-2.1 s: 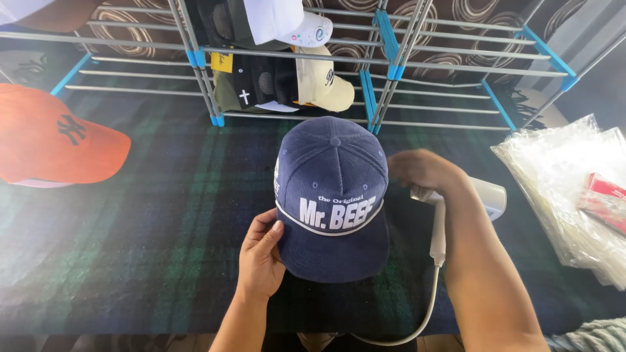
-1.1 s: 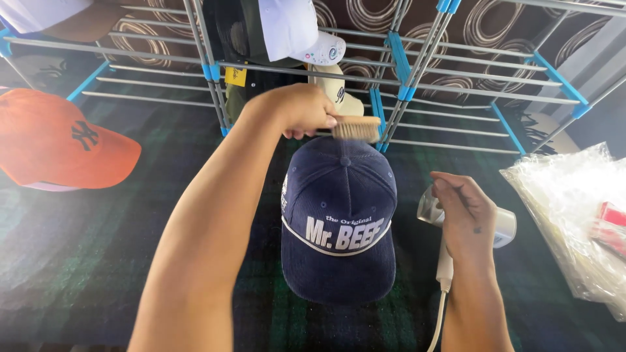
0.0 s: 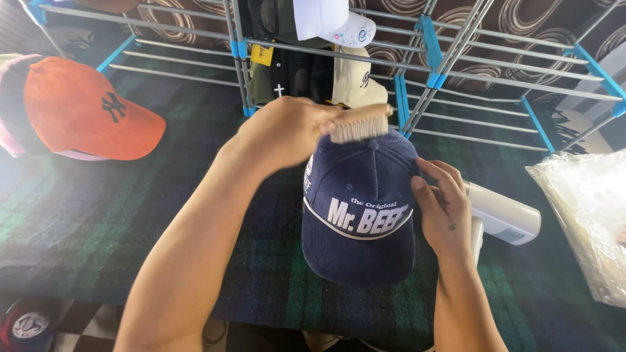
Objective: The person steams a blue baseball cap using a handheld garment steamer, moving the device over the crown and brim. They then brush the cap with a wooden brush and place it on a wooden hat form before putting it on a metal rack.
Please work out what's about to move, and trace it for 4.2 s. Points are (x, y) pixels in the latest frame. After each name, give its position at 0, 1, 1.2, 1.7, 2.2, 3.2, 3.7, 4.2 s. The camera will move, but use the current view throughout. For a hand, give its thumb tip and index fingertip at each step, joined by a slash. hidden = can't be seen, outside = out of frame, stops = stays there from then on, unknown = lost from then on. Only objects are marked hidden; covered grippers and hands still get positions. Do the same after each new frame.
wooden brush: (350, 121) (221, 197) (255, 191) (232, 181) (238, 202) stops
white handheld garment steamer: (497, 213) (497, 213) (515, 225) (519, 207) (533, 206) (235, 60) (382, 61) (359, 56)
left hand: (322, 130)/(334, 118) (206, 217)/(215, 210) (244, 201)/(241, 195) (223, 189)/(218, 189) (377, 275)/(363, 221) (223, 117)/(189, 72) (340, 89)/(323, 56) (321, 68)/(311, 63)
right hand: (417, 179)/(420, 162) (498, 235)/(506, 266) (460, 234)/(483, 244) (492, 241)/(491, 231) (406, 257)/(425, 244) (413, 198)/(415, 180) (411, 183)/(412, 166) (414, 183)/(415, 167)

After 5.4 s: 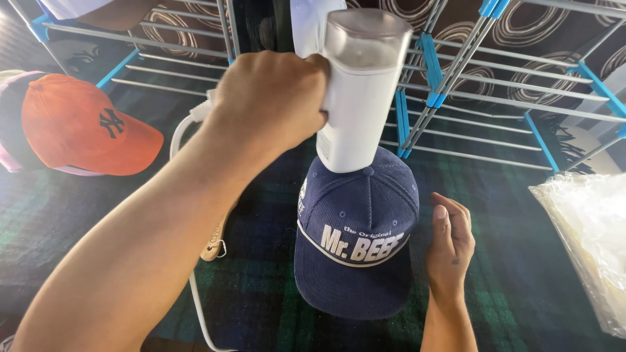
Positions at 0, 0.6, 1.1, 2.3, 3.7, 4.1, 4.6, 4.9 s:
white handheld garment steamer: (357, 93) (313, 93) (259, 143) (256, 146) (278, 130) (249, 197) (229, 197) (323, 112)
left hand: (313, 109)/(304, 86) (290, 117)/(276, 111) (236, 165)/(229, 162) (249, 179)/(231, 170) (261, 176)/(239, 151) (250, 230)/(229, 228) (230, 234)/(207, 233) (309, 161)/(274, 140)
right hand: (442, 207)/(433, 197) (445, 204)/(434, 198) (437, 203)/(426, 198) (424, 207)/(416, 193) (422, 213)/(415, 197) stops

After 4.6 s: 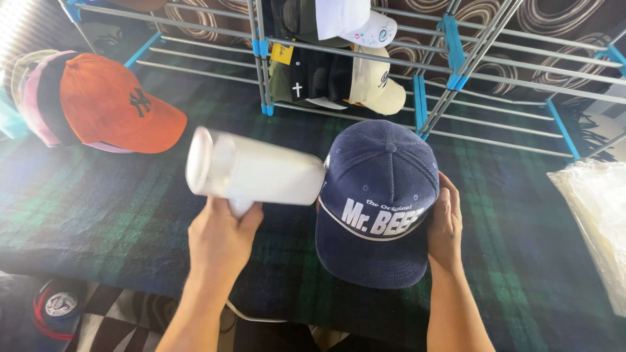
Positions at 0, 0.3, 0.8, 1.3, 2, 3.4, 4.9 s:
white handheld garment steamer: (256, 170) (352, 86) (299, 98) (285, 118) (268, 170) (344, 185) (533, 177)
left hand: (257, 205)/(235, 204) (336, 134)/(304, 113) (290, 142)/(276, 131) (274, 161)/(253, 147) (259, 213)/(235, 218) (276, 194)/(295, 173) (443, 143)/(444, 147)
right hand: (445, 191)/(434, 172) (445, 190)/(435, 176) (444, 191)/(436, 175) (442, 190)/(435, 174) (441, 228)/(437, 215) (426, 247)/(426, 226) (433, 254)/(427, 231)

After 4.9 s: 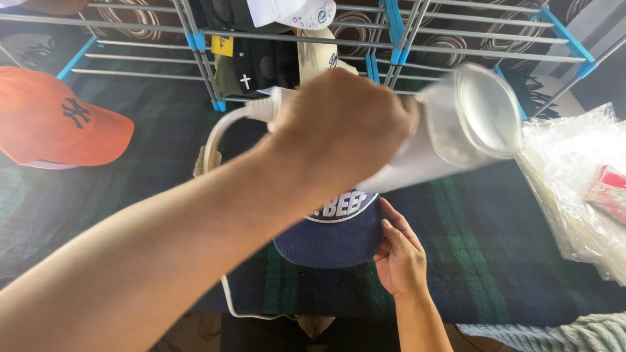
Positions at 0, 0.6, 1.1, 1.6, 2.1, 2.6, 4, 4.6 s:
white handheld garment steamer: (445, 132) (429, 99) (457, 148) (396, 97) (239, 163) (268, 249) (426, 221) (409, 235)
left hand: (361, 110)/(365, 114) (321, 99)/(345, 87) (385, 128)/(392, 128) (328, 134)/(324, 92) (242, 201)/(189, 164) (239, 243)/(237, 227) (385, 235)/(389, 201) (367, 249)/(370, 215)
right hand: (387, 223)/(381, 202) (384, 223)/(378, 200) (385, 223)/(381, 201) (384, 222)/(379, 199) (385, 222)/(381, 199) (388, 226)/(385, 201) (388, 216)/(376, 217) (391, 219)/(380, 213)

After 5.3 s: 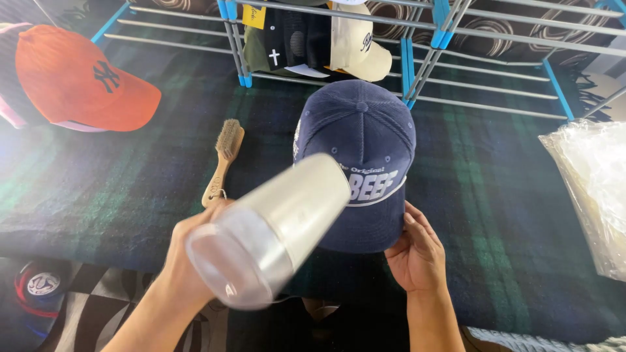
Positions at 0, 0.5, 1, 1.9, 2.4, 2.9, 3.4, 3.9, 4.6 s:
white handheld garment steamer: (272, 230) (261, 201) (345, 246) (453, 253) (438, 227) (428, 233) (279, 171) (312, 198) (458, 195)
left hand: (238, 242)/(234, 236) (254, 212)/(240, 182) (305, 236)/(301, 232) (392, 245)/(391, 237) (401, 228)/(392, 220) (337, 265)/(340, 257) (253, 216)/(236, 210) (270, 235)/(260, 222) (389, 218)/(389, 220)
right hand: (407, 217)/(397, 201) (410, 219)/(400, 202) (409, 218)/(401, 202) (397, 220)/(394, 208) (418, 209)/(411, 192) (405, 215)/(396, 194) (405, 220)/(396, 200) (406, 221)/(399, 201) (413, 221)/(409, 205)

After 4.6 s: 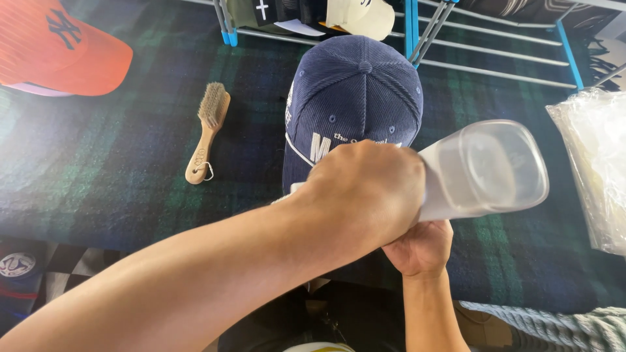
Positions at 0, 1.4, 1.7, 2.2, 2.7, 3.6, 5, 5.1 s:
white handheld garment steamer: (474, 174) (326, 171) (426, 178) (497, 158) (424, 218) (378, 223) (233, 189) (147, 144)
left hand: (396, 200)/(394, 201) (268, 217)/(276, 188) (366, 217)/(345, 194) (405, 196)/(401, 193) (350, 256)/(328, 245) (297, 269)/(301, 240) (202, 261)/(176, 240) (146, 227)/(123, 165)
right hand: (415, 199)/(412, 181) (405, 202)/(391, 183) (409, 206)/(399, 184) (430, 200)/(405, 179) (418, 201)/(406, 193) (420, 195)/(399, 181) (411, 207)/(406, 189) (372, 211)/(364, 191)

